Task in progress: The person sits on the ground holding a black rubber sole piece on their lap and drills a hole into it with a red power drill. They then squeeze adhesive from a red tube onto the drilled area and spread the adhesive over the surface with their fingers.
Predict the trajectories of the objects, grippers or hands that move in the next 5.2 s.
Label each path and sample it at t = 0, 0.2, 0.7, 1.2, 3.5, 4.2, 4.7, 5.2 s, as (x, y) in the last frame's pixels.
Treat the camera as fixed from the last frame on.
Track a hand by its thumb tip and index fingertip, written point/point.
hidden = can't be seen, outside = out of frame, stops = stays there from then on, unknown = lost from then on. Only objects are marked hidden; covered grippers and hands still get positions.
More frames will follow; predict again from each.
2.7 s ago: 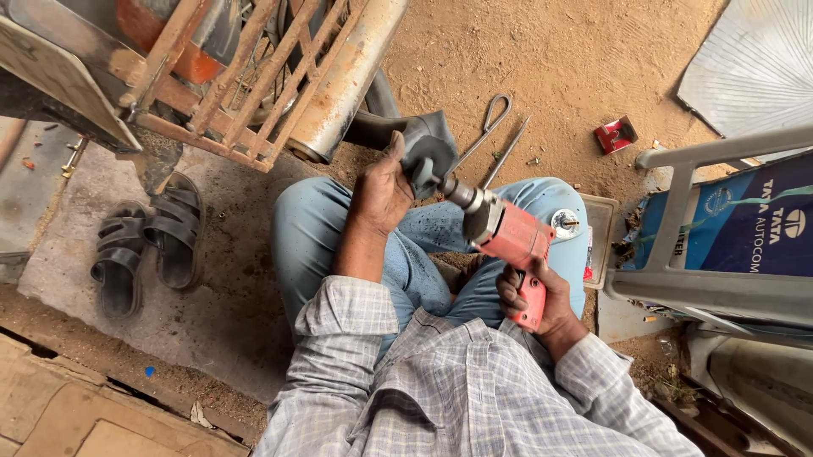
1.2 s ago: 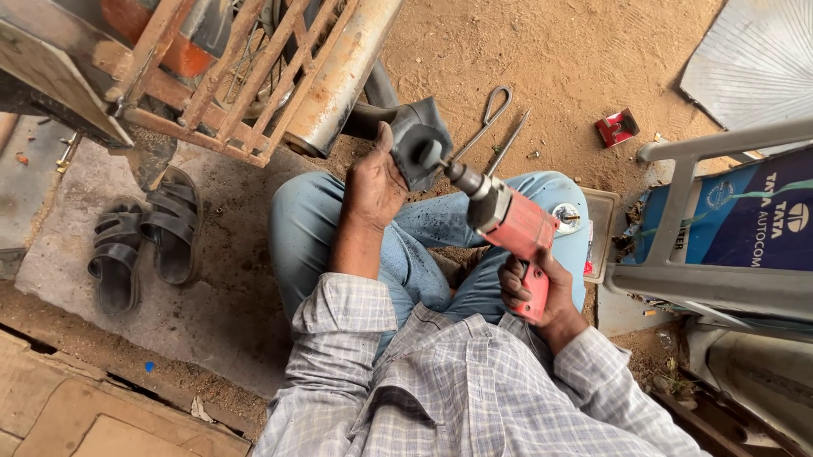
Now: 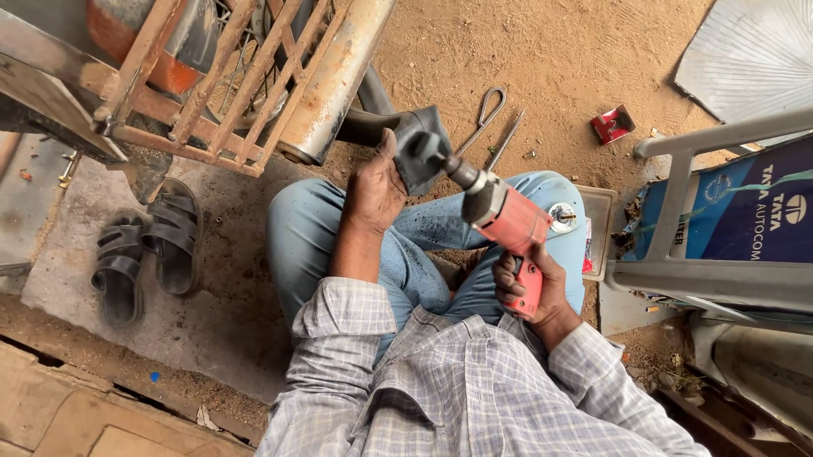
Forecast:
red power drill: (507, 220) (507, 233) (512, 229) (523, 225) outside outside hidden hidden
black rubber inner tube piece: (419, 147) (414, 142) (406, 145) (408, 145) (394, 142) (411, 134) stops
red adhesive tube: (588, 249) (588, 249) (588, 249) (588, 249) (588, 249) (588, 249) (605, 240) (492, 153)
left hand: (383, 133)/(414, 126) (374, 129)/(405, 121) (365, 128)/(397, 116) (365, 129)/(398, 119) (364, 111)/(391, 105) (373, 103)/(402, 97) (374, 122)/(403, 114) (380, 132)/(402, 125)
right hand: (547, 247)/(515, 267) (545, 258)/(514, 281) (550, 258)/(519, 278) (556, 256)/(525, 273) outside outside (603, 212)/(616, 207) (523, 158)/(535, 130)

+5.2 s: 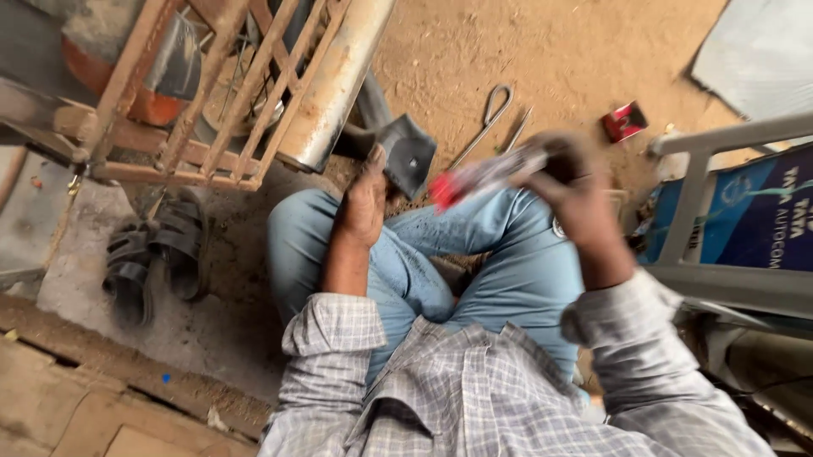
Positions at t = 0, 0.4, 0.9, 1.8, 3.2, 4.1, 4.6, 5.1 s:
black rubber inner tube piece: (405, 154) (399, 151) (395, 140) (395, 146) (397, 152) (400, 149) (406, 153) (408, 153)
red adhesive tube: (486, 175) (447, 191) (452, 181) (434, 179) (489, 178) (483, 111) (466, 110) (468, 101)
left hand: (373, 150)/(397, 140) (394, 160)/(406, 154) (416, 179)/(402, 129) (405, 168)/(393, 136) (377, 147)/(390, 152) (357, 149)/(390, 130) (360, 149)/(405, 133) (356, 150)/(406, 132)
right hand: (521, 176)/(533, 148) (491, 163)/(492, 162) (499, 145)/(508, 172) (459, 190)/(464, 176) (488, 176)/(480, 188) (468, 117)/(474, 134) (444, 121)/(449, 126) (443, 114)/(449, 122)

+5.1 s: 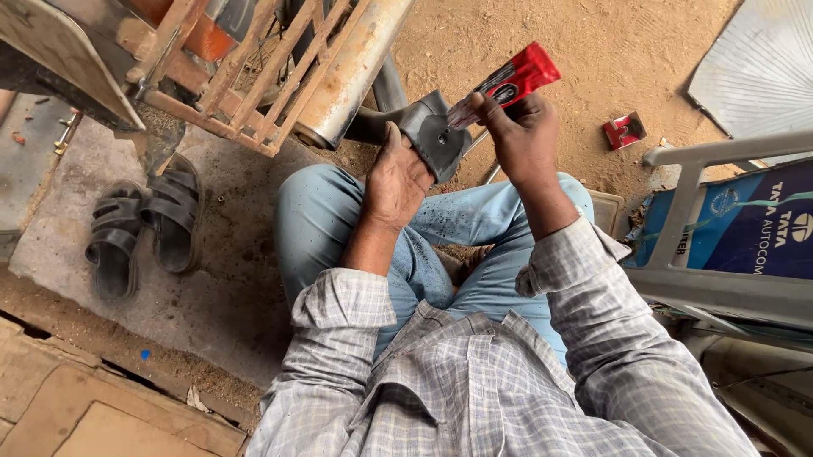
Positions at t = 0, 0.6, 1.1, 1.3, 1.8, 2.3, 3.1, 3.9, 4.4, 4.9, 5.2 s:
red adhesive tube: (507, 86) (481, 96) (490, 115) (495, 115) (505, 103) (506, 95) (478, 90) (505, 108) (486, 118) (478, 101) (477, 94)
left hand: (384, 127)/(432, 116) (379, 126)/(434, 116) (369, 125)/(430, 117) (367, 124)/(428, 114) (368, 126)/(429, 115) (373, 125)/(431, 115) (374, 126)/(432, 118) (362, 126)/(425, 115) (365, 125)/(427, 115) (372, 128)/(432, 122) (374, 128)/(434, 121)
right hand: (474, 100)/(478, 109) (456, 107)/(462, 118) (466, 126)/(470, 132) (470, 125)/(477, 137) (476, 113)/(480, 122) (476, 105)/(479, 111) (456, 102)/(465, 113) (477, 118)/(481, 127) (455, 132)/(464, 139) (450, 115)/(458, 123) (452, 106)/(461, 115)

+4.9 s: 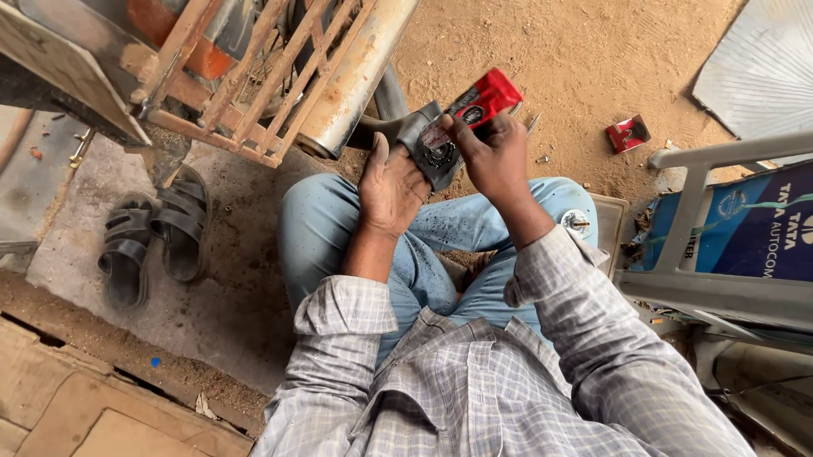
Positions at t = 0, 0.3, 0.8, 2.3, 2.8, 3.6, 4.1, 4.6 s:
red adhesive tube: (475, 108) (475, 101) (491, 95) (435, 187) (417, 181) (427, 184) (432, 187) (436, 184)
left hand: (371, 136)/(431, 129) (374, 136)/(433, 128) (373, 137)/(433, 128) (449, 178)/(431, 159) (437, 180)/(422, 154) (442, 188)/(425, 163) stops
right hand: (449, 121)/(456, 129) (450, 113)/(459, 122) (461, 106)/(467, 115) (453, 188)/(426, 208) (475, 210)/(466, 207) (450, 182)/(443, 160) (442, 198)/(424, 163) (437, 197)/(429, 147)

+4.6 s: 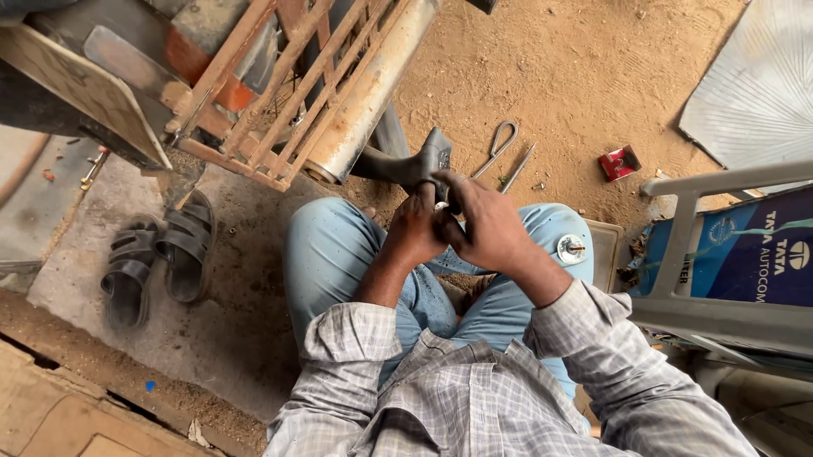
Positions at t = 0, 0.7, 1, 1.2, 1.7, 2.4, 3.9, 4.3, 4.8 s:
black rubber inner tube piece: (431, 159) (419, 151) (427, 156) (429, 150) (399, 155) (417, 158) (435, 177) stops
red adhesive tube: (441, 207) (619, 169) (624, 226) (595, 240) stops
left hand: (449, 213)/(435, 188) (412, 174)/(408, 138) (384, 154)/(422, 136) (381, 144)/(421, 130) (362, 149)/(377, 132) (375, 149)/(406, 134) (401, 166)/(435, 161) stops
right hand: (443, 220)/(436, 173) (661, 192)/(663, 179) (639, 260)/(638, 258) (603, 270)/(601, 267) (665, 217)/(625, 209) (618, 299)/(595, 292) (443, 226)/(442, 188) (443, 219)/(444, 181) (442, 232)/(436, 195)

